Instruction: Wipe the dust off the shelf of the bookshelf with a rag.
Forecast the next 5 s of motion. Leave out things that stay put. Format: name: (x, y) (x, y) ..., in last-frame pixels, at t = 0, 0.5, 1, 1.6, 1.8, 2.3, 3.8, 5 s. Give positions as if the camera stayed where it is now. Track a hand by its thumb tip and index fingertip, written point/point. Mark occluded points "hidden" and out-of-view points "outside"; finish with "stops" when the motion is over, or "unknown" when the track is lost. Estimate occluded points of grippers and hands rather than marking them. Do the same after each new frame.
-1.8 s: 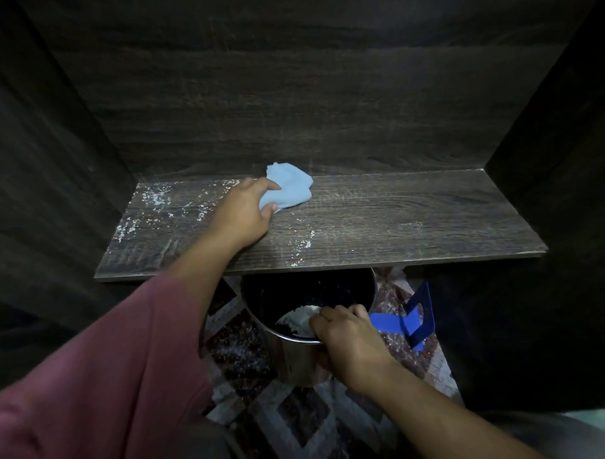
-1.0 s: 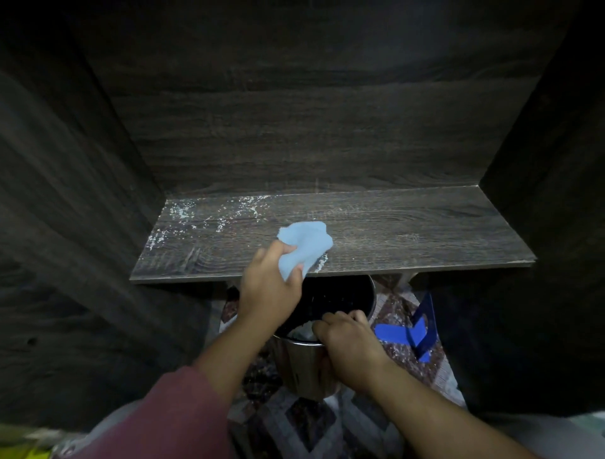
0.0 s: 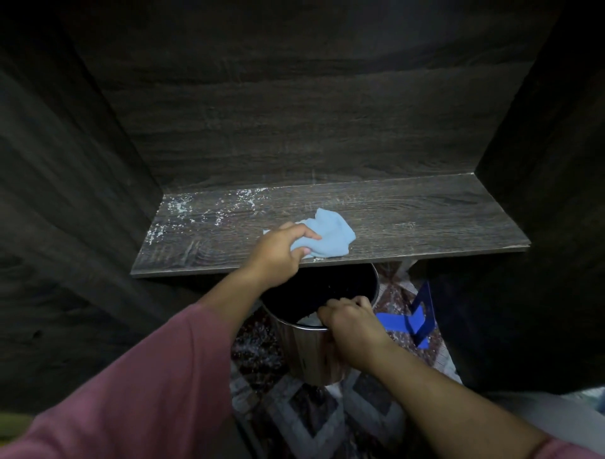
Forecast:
light blue rag: (324, 235) (320, 241) (319, 185) (320, 232) (327, 252) (348, 218) (161, 221) (214, 222)
shiny metal waste bin: (315, 319) (315, 319) (318, 311) (317, 324) (323, 331) (341, 327) (300, 324) (308, 324)
left hand: (307, 249)/(316, 238) (299, 248)/(311, 235) (305, 196)/(313, 181) (302, 244)/(314, 228) (305, 262)/(320, 247) (333, 232)/(343, 211) (174, 237)/(152, 239) (226, 249)/(217, 252)
right hand: (333, 322)/(321, 313) (335, 325)/(321, 314) (336, 316)/(324, 304) (338, 322)/(322, 315) (347, 365)/(335, 346) (361, 344)/(344, 330) (325, 358)/(318, 338) (322, 342)/(320, 328)

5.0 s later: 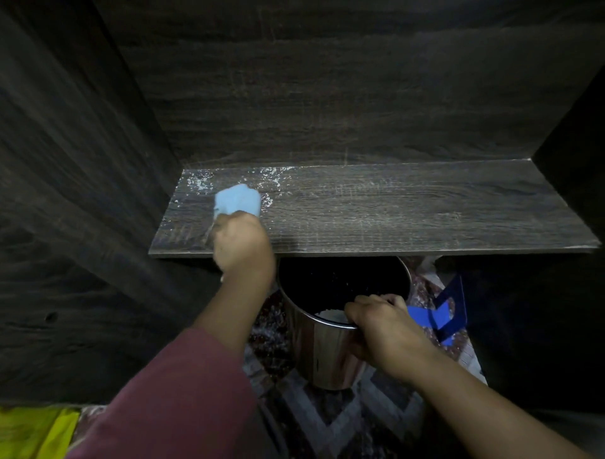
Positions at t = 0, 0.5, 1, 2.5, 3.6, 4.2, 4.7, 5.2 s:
light blue rag: (237, 202) (194, 174) (216, 199) (302, 179) (333, 198) (364, 237) (353, 241) (329, 210)
shiny metal waste bin: (336, 318) (336, 316) (332, 318) (338, 317) (339, 317) (343, 320) (347, 325) (338, 321)
left hand: (249, 232)/(239, 235) (198, 191)/(183, 184) (225, 219)/(205, 215) (287, 201)/(286, 177) (315, 216)/(320, 194) (340, 250)/(358, 234) (347, 247)/(343, 226) (313, 225)/(315, 203)
right hand: (351, 339)/(349, 323) (353, 342)/(349, 323) (352, 342)/(345, 323) (356, 342)/(348, 322) (357, 343)/(352, 322) (363, 346)/(353, 325) (366, 346)/(353, 324) (358, 337)/(346, 319)

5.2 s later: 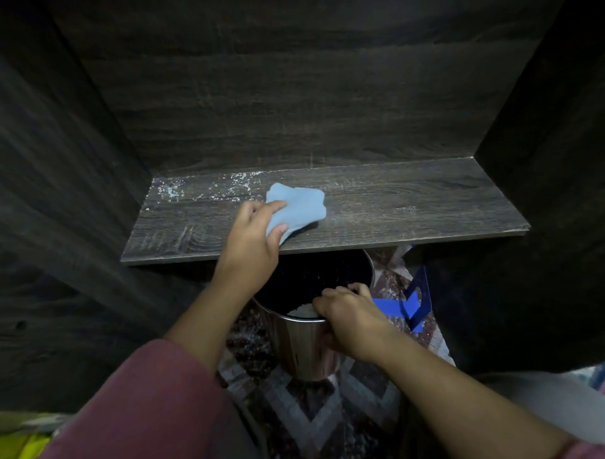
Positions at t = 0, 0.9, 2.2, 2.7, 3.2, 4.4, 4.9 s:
light blue rag: (295, 208) (269, 187) (323, 238) (298, 211) (316, 227) (223, 179) (153, 196)
shiny metal waste bin: (310, 312) (303, 306) (315, 310) (307, 312) (304, 313) (291, 308) (286, 307)
left hand: (280, 224)/(282, 203) (261, 203)/(254, 196) (303, 256)/(311, 230) (288, 232)/(286, 206) (297, 238)/(306, 215) (215, 200)/(209, 172) (169, 218)/(150, 193)
right hand: (329, 325)/(317, 310) (322, 315)/(310, 302) (333, 322)/(320, 306) (328, 329)/(317, 313) (327, 334)/(313, 315) (312, 322)/(298, 310) (309, 325)/(299, 314)

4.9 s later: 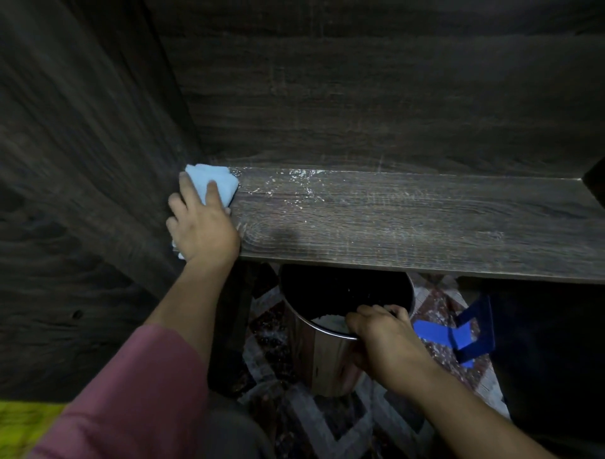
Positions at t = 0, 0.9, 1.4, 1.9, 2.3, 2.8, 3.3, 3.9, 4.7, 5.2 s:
light blue rag: (212, 185) (316, 182) (348, 200) (358, 196) (380, 225) (376, 202) (398, 250) (387, 216) (395, 233) (333, 195)
shiny metal waste bin: (337, 325) (353, 332) (366, 328) (372, 323) (375, 324) (377, 322) (376, 326) (373, 330) (375, 335) (346, 324)
left hand: (225, 211)/(208, 183) (306, 204)/(301, 168) (354, 218)/(339, 195) (337, 217)/(347, 193) (353, 231)/(371, 217) (362, 223)/(370, 201) (374, 263)/(393, 246) (366, 236)/(375, 212) (370, 257)/(382, 222) (313, 216)/(317, 188)
right hand: (360, 351)/(350, 336) (375, 363)/(366, 343) (386, 345)/(372, 328) (393, 338)/(379, 323) (393, 339)/(380, 320) (398, 337)/(384, 321) (396, 347)/(382, 327) (392, 353)/(381, 334) (390, 356)/(378, 334) (366, 344)/(353, 325)

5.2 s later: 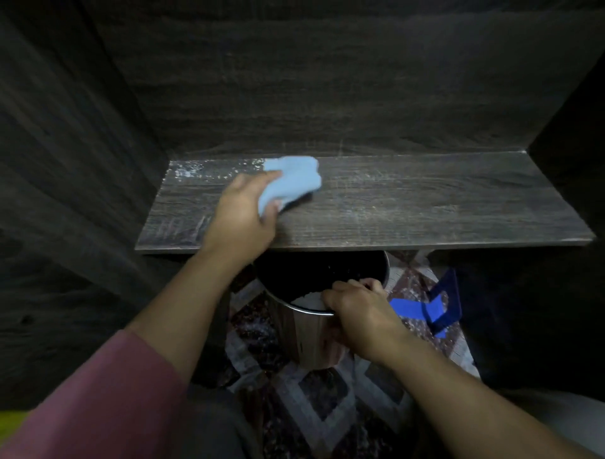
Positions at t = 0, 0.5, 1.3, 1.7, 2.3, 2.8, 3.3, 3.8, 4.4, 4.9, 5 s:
light blue rag: (291, 181) (172, 155) (277, 170) (254, 174) (284, 177) (324, 198) (348, 205) (358, 234) (332, 165) (367, 211) (369, 220)
shiny metal waste bin: (316, 306) (315, 302) (316, 305) (320, 301) (332, 299) (342, 300) (352, 299) (351, 311) (347, 301) (357, 309) (356, 310)
left hand: (273, 203)/(275, 175) (167, 182)/(168, 161) (274, 182)/(262, 167) (262, 190)/(250, 181) (270, 197)/(273, 176) (301, 211)/(311, 195) (331, 229)/(343, 211) (338, 254)/(353, 237) (322, 185)/(325, 166) (342, 234)/(360, 219) (344, 243)/(362, 227)
right hand: (335, 323)/(322, 306) (325, 320)/(322, 307) (329, 318)/(323, 305) (338, 339)/(336, 316) (349, 343)/(345, 314) (365, 349)/(358, 317) (368, 307)/(355, 295) (368, 322)/(352, 309) (371, 308)/(356, 297) (377, 316)/(360, 301) (376, 318)/(359, 304)

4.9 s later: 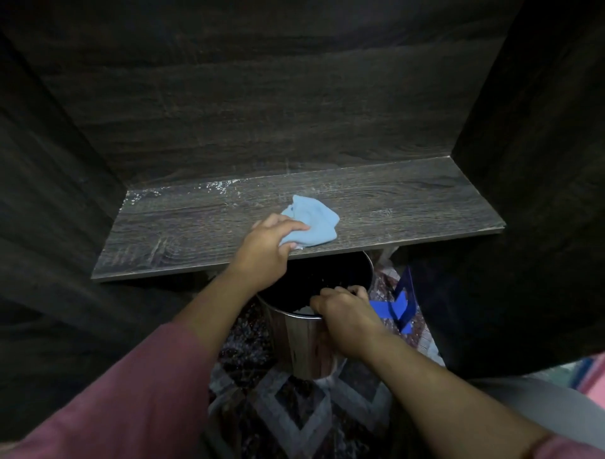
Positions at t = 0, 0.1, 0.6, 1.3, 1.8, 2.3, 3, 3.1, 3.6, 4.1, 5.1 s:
light blue rag: (310, 221) (312, 229) (293, 234) (285, 237) (226, 166) (224, 180) (262, 218) (264, 217) (273, 211) (291, 251) (278, 223)
shiny metal waste bin: (310, 312) (309, 313) (303, 319) (289, 318) (278, 310) (277, 312) (286, 317) (286, 318) (291, 316) (297, 327) (292, 324)
left hand: (290, 244)/(305, 229) (291, 252)/(306, 236) (279, 256)/(283, 233) (264, 254)/(273, 231) (202, 187)/(214, 163) (223, 193)/(226, 177) (249, 238)/(264, 215) (248, 238)/(261, 213) (260, 229)/(265, 211) (274, 259)/(283, 243) (269, 238)/(272, 215)
right hand: (329, 316)/(314, 305) (328, 319)/(313, 307) (320, 324)/(307, 315) (308, 319)/(297, 310) (297, 318)/(285, 307) (297, 322)/(287, 312) (303, 324)/(290, 311) (303, 326)/(290, 313) (306, 324)/(294, 309) (316, 341)/(303, 326) (315, 337)/(301, 324)

